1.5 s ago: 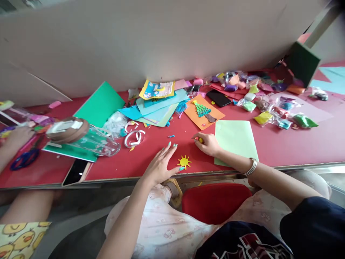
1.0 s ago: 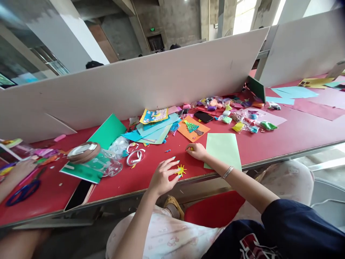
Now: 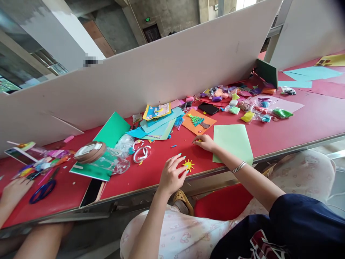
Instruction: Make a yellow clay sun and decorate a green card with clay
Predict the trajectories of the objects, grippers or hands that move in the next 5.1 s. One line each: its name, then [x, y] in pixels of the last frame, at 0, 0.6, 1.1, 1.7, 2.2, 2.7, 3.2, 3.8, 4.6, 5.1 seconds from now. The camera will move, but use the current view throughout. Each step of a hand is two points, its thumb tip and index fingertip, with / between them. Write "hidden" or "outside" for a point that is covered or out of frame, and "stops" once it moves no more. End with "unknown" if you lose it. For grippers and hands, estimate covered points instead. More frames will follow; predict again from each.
small yellow clay lump: hidden [199, 140] [199, 140] [199, 140] [199, 141] [199, 140] [197, 148] [193, 154] [195, 152] [195, 151]
right hand: [196, 142]/[193, 143] [195, 142]/[193, 143] [195, 142]/[193, 144] [196, 142]/[193, 144] [195, 142]/[193, 144] [195, 142]/[192, 144] [192, 156]/[193, 151] [191, 165]/[192, 158] [190, 158]/[194, 157] [191, 158]/[194, 157]

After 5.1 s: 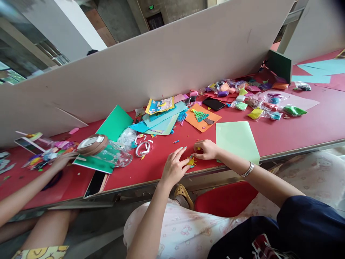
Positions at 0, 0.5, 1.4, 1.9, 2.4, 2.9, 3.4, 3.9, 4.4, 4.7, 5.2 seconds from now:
yellow clay sun: [191, 161] [191, 160] [192, 161] [191, 160] [192, 160] [191, 159] [189, 155] [190, 150] [193, 144] [193, 139] [192, 137]
small yellow clay lump: [198, 148] [199, 149] [199, 149] [199, 149] [199, 148] [199, 149] [199, 148] [199, 150] [201, 147] [203, 143] [202, 143]
left hand: [189, 163]/[191, 160] [190, 163]/[192, 163] [191, 165]/[193, 159] [191, 162]/[192, 162] [192, 162]/[191, 162] [191, 162]/[193, 163] [187, 158]/[189, 157] [188, 154]/[191, 152] [193, 150]/[195, 146] [190, 147]/[187, 146] [191, 141]/[193, 143]
right hand: [194, 155]/[196, 154] [194, 154]/[197, 153] [194, 154]/[197, 154] [192, 154]/[197, 154] [194, 152]/[196, 153] [194, 153]/[197, 153] [194, 151]/[197, 152] [192, 140]/[193, 154] [194, 144]/[200, 148] [197, 139]/[200, 142] [196, 139]/[200, 142]

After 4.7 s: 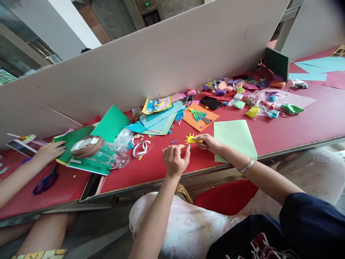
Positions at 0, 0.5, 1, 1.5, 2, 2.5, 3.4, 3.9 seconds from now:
left hand: [187, 147]/[184, 146] [189, 140]/[191, 143] [195, 144]/[195, 145] [195, 145]/[195, 147] [192, 145]/[192, 145] [190, 144]/[191, 146] [190, 148]/[190, 149] [190, 148]/[190, 147]

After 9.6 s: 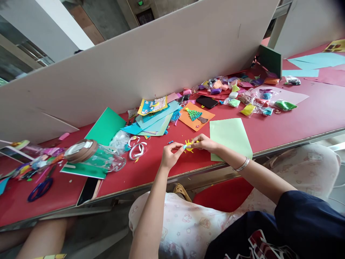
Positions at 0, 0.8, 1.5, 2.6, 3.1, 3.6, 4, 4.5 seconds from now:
yellow clay sun: [189, 145] [190, 146] [189, 145] [189, 141] [190, 141] [190, 142] [189, 139] [189, 131]
right hand: [188, 148]/[192, 150] [187, 145]/[196, 148] [188, 146]/[199, 147] [188, 142]/[199, 144] [188, 141]/[195, 146] [188, 140]/[195, 145] [189, 140]/[197, 142] [192, 145]/[191, 134]

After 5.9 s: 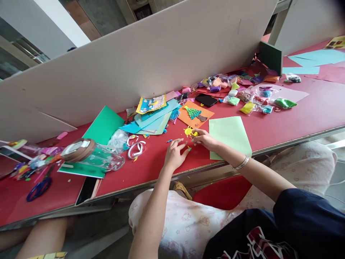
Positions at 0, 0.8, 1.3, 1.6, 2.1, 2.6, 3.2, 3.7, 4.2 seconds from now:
right hand: [194, 140]/[192, 133] [193, 140]/[193, 134] [191, 143]/[192, 135] [191, 146]/[191, 137] [189, 147]/[190, 138] [191, 145]/[190, 137] [190, 145]/[191, 136] stops

